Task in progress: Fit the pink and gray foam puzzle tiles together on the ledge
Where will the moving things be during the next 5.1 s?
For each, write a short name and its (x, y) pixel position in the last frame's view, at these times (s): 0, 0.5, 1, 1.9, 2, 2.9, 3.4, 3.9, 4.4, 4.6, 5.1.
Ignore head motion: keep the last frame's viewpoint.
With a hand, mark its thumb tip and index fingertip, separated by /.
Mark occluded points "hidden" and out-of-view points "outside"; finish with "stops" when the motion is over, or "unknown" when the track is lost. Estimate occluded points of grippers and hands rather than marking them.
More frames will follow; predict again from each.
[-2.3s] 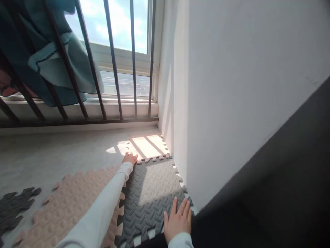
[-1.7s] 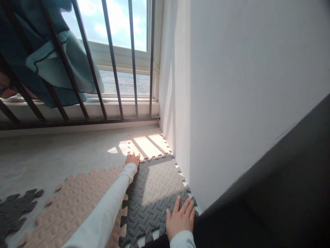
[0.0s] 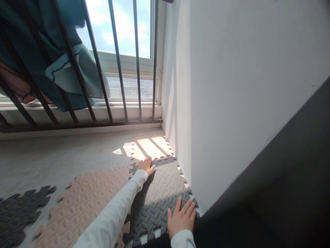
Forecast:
gray foam puzzle tile: (19, 214) (19, 214) (19, 214) (19, 214) (19, 214) (19, 214) outside (19, 164) (100, 155) (105, 154) (107, 154)
left hand: (154, 165)/(151, 159) (161, 164)/(159, 157) (168, 162)/(166, 156) (175, 164)/(173, 157) (175, 166)/(172, 157) (89, 209)/(87, 194) outside (29, 174)/(39, 163) (119, 160)/(122, 154) (122, 162)/(127, 157) (121, 162)/(127, 156)
right hand: (171, 209)/(181, 198) (168, 207)/(181, 198) (168, 208)/(180, 198) (168, 208)/(180, 198) (168, 208)/(181, 198) (171, 206)/(182, 195) (144, 217)/(149, 198) (141, 209)/(144, 192) (135, 207)/(141, 192) stops

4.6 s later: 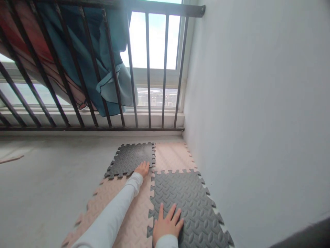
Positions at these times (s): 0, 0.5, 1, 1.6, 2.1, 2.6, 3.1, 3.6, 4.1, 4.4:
left hand: (144, 168)/(148, 163) (144, 168)/(149, 163) (145, 172)/(150, 167) (145, 172)/(150, 167) (145, 177)/(152, 169) (149, 173)/(154, 171) (151, 171)/(156, 165) (153, 163)/(156, 158) (155, 157)/(156, 152) (155, 154)/(157, 150)
right hand: (155, 220)/(162, 205) (154, 220)/(161, 205) (154, 220)/(161, 205) (153, 221)/(161, 206) (153, 221)/(161, 206) (153, 221)/(161, 206) (159, 213)/(165, 197) (179, 190)/(181, 169) unknown

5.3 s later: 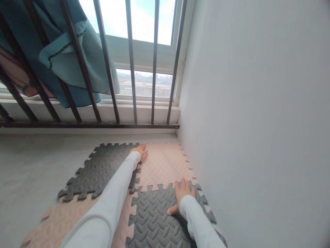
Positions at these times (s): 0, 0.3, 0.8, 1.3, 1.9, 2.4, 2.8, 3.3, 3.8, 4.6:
gray foam puzzle tile: (104, 169) (108, 167) (111, 165) stops
left hand: (147, 151)/(147, 144) (138, 174)/(140, 165) (135, 204)/(136, 189) (128, 203)/(128, 186) (121, 206)/(120, 188) (105, 203)/(105, 187) (101, 205)/(101, 190) (81, 203)/(83, 188) (85, 207)/(88, 191) (133, 218)/(136, 197)
right hand: (170, 218)/(176, 179) (170, 218)/(176, 179) (171, 213)/(177, 179) outside/(165, 213) outside outside outside outside outside outside

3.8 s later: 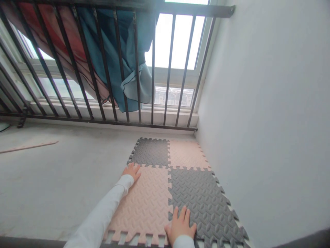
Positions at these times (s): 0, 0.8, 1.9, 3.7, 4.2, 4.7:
left hand: (139, 173)/(138, 165) (168, 182)/(168, 173) (152, 223)/(157, 196) unknown
right hand: (167, 226)/(176, 208) (166, 226)/(175, 208) (167, 226)/(175, 205) (168, 243)/(172, 219) (169, 243)/(171, 222) (168, 245)/(170, 224)

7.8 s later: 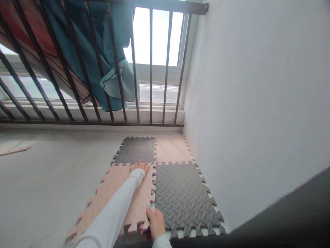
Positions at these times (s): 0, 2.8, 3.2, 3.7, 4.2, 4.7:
gray foam puzzle tile: (136, 150) (136, 150) (136, 150) (135, 151) (135, 147) (130, 130)
pink foam puzzle tile: (121, 196) (6, 222) (50, 181) stops
left hand: (148, 166)/(147, 162) (32, 234)/(55, 223) (138, 183)/(141, 176) (147, 167)/(147, 164) (147, 155)/(148, 155) (124, 125)/(124, 122)
right hand: (146, 205)/(145, 213) (164, 188)/(167, 178) (158, 182)/(165, 166) stops

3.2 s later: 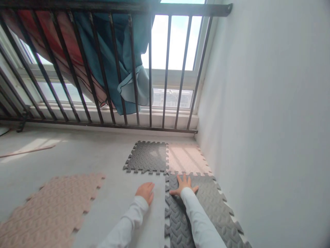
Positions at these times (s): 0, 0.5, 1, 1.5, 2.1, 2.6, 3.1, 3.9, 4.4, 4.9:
gray foam puzzle tile: (147, 156) (147, 156) (148, 152) (143, 134) (29, 192) (41, 218) (40, 221) (52, 200) (58, 199) (58, 199)
left hand: (150, 192)/(153, 184) (159, 174)/(159, 171) (159, 162)/(160, 161) (139, 129)/(138, 127) (16, 235)/(26, 218) outside outside (48, 231)/(48, 236) (104, 205)/(109, 201) (165, 181)/(164, 176)
right hand: (170, 193)/(177, 174) (169, 194)/(177, 172) (168, 194)/(176, 172) (168, 193)/(177, 172) (171, 188)/(179, 173) (171, 198)/(181, 184) (179, 231)/(188, 211) outside/(191, 227) outside/(190, 227) (176, 241)/(176, 225)

